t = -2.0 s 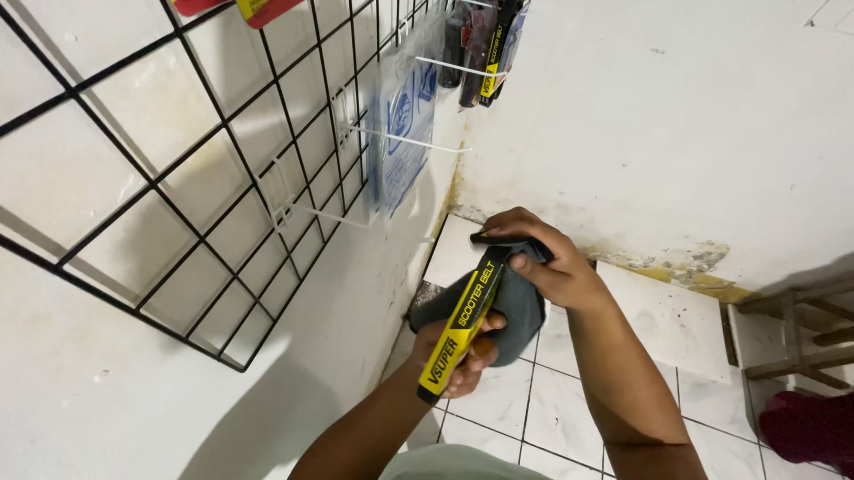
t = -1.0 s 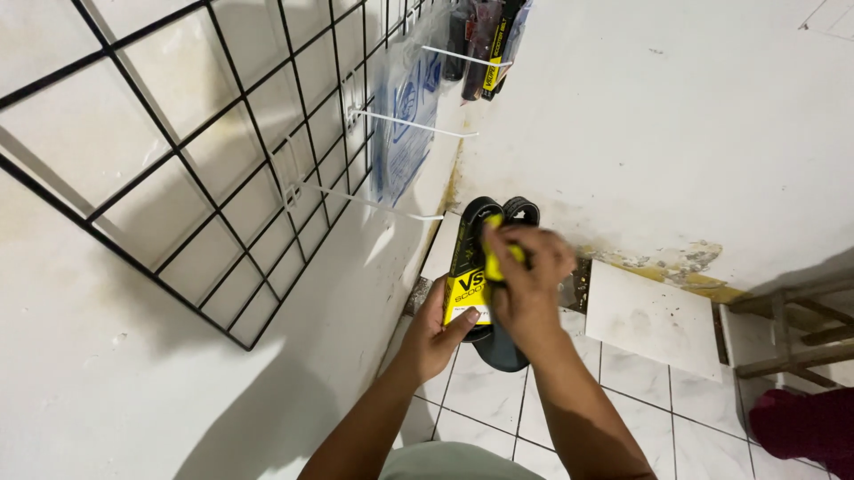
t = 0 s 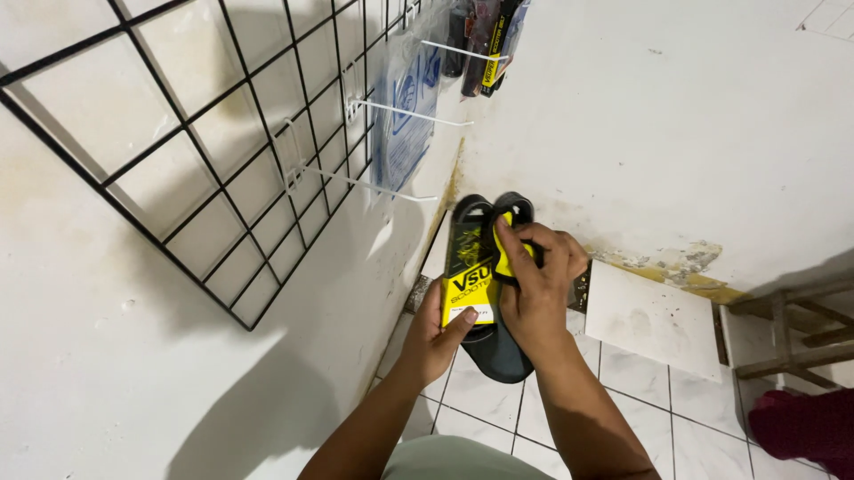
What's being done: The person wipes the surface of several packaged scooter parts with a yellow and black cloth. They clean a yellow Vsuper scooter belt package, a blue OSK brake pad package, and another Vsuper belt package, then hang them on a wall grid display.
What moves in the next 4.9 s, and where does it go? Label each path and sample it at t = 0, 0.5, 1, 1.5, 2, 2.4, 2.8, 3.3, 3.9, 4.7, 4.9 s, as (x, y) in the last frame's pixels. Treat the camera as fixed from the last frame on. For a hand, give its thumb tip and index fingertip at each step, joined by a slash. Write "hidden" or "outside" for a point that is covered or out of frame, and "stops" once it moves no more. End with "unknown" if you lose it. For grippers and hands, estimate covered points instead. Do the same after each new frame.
yellow Vsuper scooter belt package: (475, 273) (478, 279) (478, 281) (490, 291) (493, 301) (496, 304) (497, 305) (497, 307) (499, 317) (472, 294) (471, 292)
yellow and dark grey cloth: (502, 313) (514, 312) (518, 300) (544, 298) (537, 306) (537, 322) (555, 319) (555, 301) (565, 321) (505, 345) (506, 344)
left hand: (470, 314)/(467, 277) (471, 324)/(470, 290) (470, 325)/(466, 286) (469, 336)/(468, 292) (470, 342)/(474, 300) (471, 345)/(476, 310) (466, 349)/(474, 309) (468, 348)/(474, 315) (469, 355)/(476, 312) (465, 336)/(463, 291) (464, 337)/(462, 292)
right hand: (516, 250)/(492, 217) (526, 249)/(503, 216) (534, 240)/(508, 223) (559, 241)/(532, 203) (531, 248)/(523, 241) (544, 249)/(528, 252) (549, 227)/(533, 232) (542, 266)/(533, 259) (550, 252)/(540, 254) (480, 264)/(475, 236) (487, 266)/(477, 233)

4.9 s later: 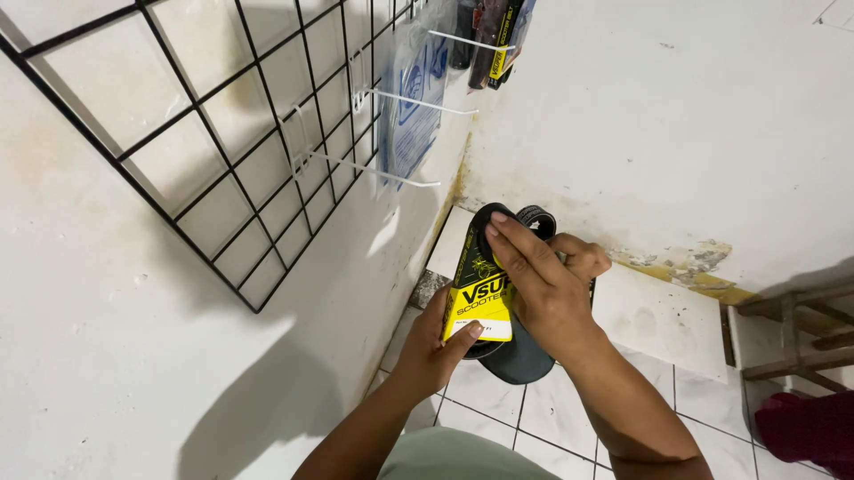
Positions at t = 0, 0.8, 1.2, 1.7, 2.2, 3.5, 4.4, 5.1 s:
yellow Vsuper scooter belt package: (482, 288) (488, 283) (486, 284) (487, 281) (482, 277) (482, 281) (497, 289) (473, 257)
yellow and dark grey cloth: (518, 340) (535, 294) (523, 314) (519, 319) (522, 297) (529, 296) (543, 298) (486, 349)
left hand: (474, 333)/(472, 287) (472, 325)/(471, 291) (475, 326)/(472, 290) (475, 322)/(474, 286) (470, 322)/(468, 284) (465, 327)/(465, 298) (475, 338)/(476, 297) (465, 315)/(456, 271)
right hand: (499, 262)/(490, 228) (543, 250)/(525, 231) (515, 248)/(485, 231) (528, 239)/(493, 219) (537, 237)/(502, 213) (529, 251)/(517, 223) (564, 241)/(537, 225) (516, 306)/(500, 283)

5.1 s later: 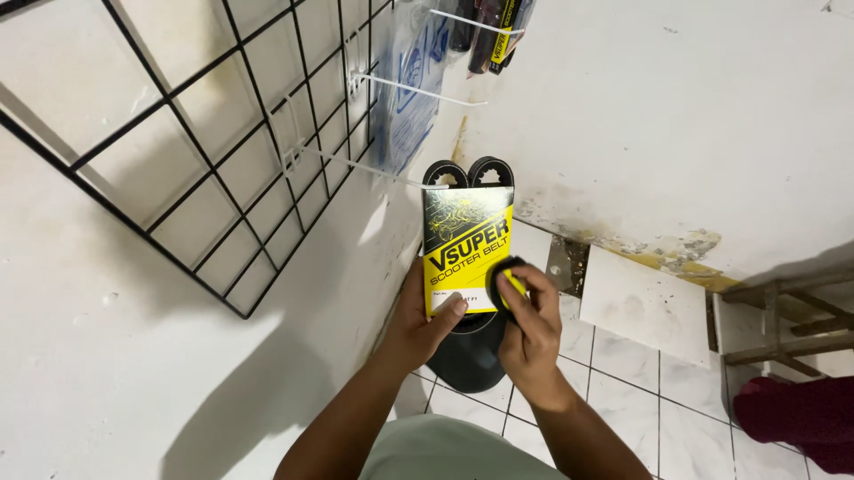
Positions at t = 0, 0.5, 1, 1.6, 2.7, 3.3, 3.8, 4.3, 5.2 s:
yellow Vsuper scooter belt package: (468, 245) (488, 262) (473, 249) (487, 263) (499, 242) (486, 256) (480, 260) (484, 273) (473, 273)
yellow and dark grey cloth: (480, 340) (524, 339) (474, 293) (561, 319) (502, 271) (478, 306) (484, 326) (538, 323) (506, 229)
left hand: (459, 305)/(450, 259) (474, 349)/(468, 275) (462, 333)/(455, 270) (471, 337)/(461, 274) (477, 341)/(474, 280) (469, 349)/(461, 277) (465, 341)/(460, 282) (462, 351)/(462, 281) (468, 340)/(459, 273)
right hand: (512, 296)/(496, 273) (563, 294)/(567, 266) (482, 305)/(477, 266) (643, 266)/(635, 257) (450, 352)/(449, 276) (456, 357)/(436, 321) (486, 356)/(458, 333) (606, 285)/(570, 290) (492, 293)/(491, 231)

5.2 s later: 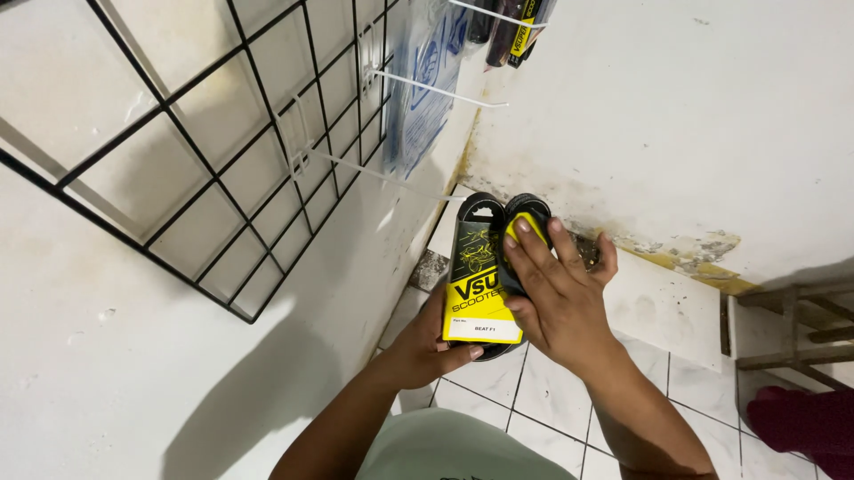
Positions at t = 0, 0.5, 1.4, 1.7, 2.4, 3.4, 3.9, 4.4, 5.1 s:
yellow Vsuper scooter belt package: (483, 279) (504, 239) (503, 263) (487, 247) (414, 279) (415, 286) (469, 277) (523, 200) (617, 54)
yellow and dark grey cloth: (524, 247) (510, 268) (514, 334) (498, 346) (513, 280) (430, 144) (429, 135) stops
left hand: (477, 348)/(469, 278) (474, 346)/(476, 278) (480, 337)/(479, 273) (468, 291)/(472, 258) (414, 308)/(411, 284) (405, 318)/(403, 280) (452, 317)/(456, 272) (479, 278)/(463, 207) (578, 158)/(565, 74)
right hand: (504, 304)/(504, 240) (454, 342)/(450, 264) (537, 288)/(564, 219) (520, 274)/(527, 224) (538, 210)/(548, 185) (487, 132)/(483, 134) (476, 304)/(492, 257) (523, 237)/(537, 187) (615, 100)/(616, 40)

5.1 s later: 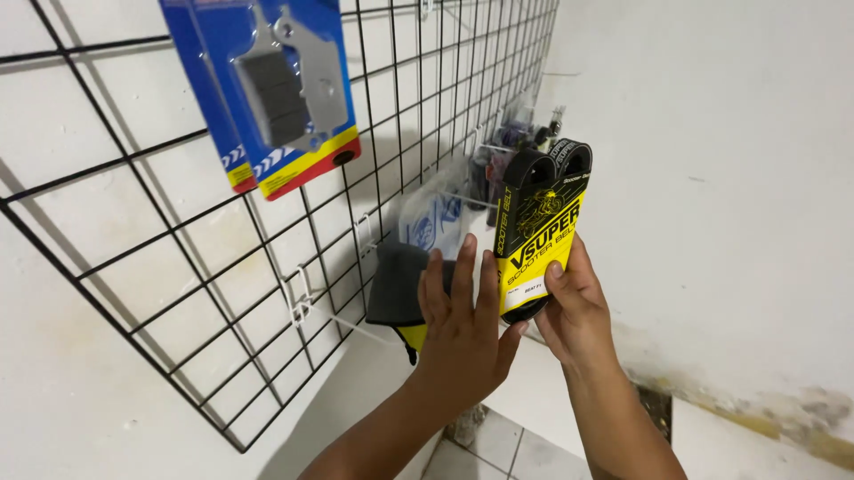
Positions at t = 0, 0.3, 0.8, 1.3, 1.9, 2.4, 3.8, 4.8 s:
yellow Vsuper scooter belt package: (539, 236) (551, 191) (545, 114) (531, 64) (538, 114) (518, 86) (471, 66) (466, 68)
left hand: (525, 319)/(491, 258) (554, 270)/(523, 210) (559, 192)/(536, 125) (550, 144)/(534, 65) (548, 89)/(529, 65) (544, 115)/(527, 46) (485, 92)/(474, 25) (487, 96)/(477, 30)
right hand: (549, 268)/(547, 221) (580, 217)/(561, 178) (583, 139)/(569, 107) (574, 84)/(562, 53) (575, 94)/(580, 95) (579, 87)/(563, 52) (504, 70)/(514, 26) (499, 72)/(508, 30)

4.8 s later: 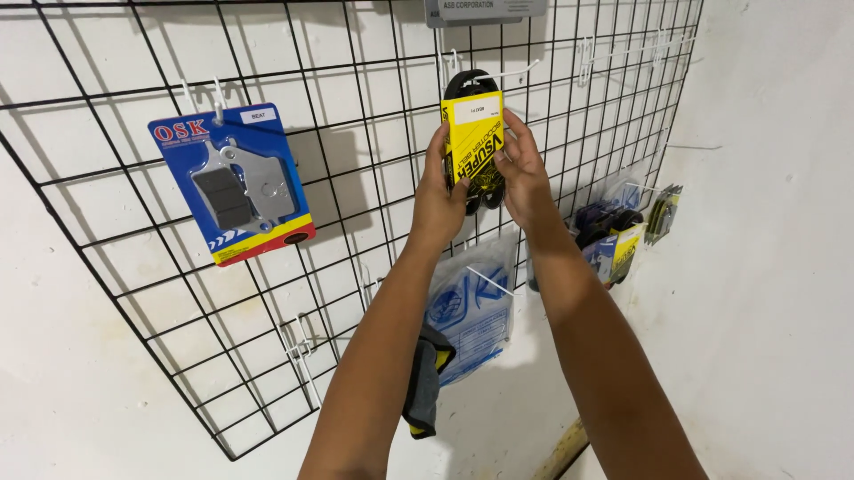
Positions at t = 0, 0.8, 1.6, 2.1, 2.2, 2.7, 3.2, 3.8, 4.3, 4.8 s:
yellow and dark grey cloth: (427, 376) (427, 376) (427, 376) (427, 376) (427, 376) (427, 376) (427, 376) (427, 376) outside outside
blue OSK brake pad package: (606, 256) (606, 256) (601, 250) (599, 247) (597, 244) (618, 264) (480, 452) outside outside (369, 456)
right hand: (495, 152)/(505, 110) (497, 153)/(507, 110) (742, 240)/(753, 213) (568, 265)/(620, 235) (568, 263)/(612, 234) (589, 287)/(635, 249) (470, 442)/(476, 411) (417, 433)/(453, 401) outside outside

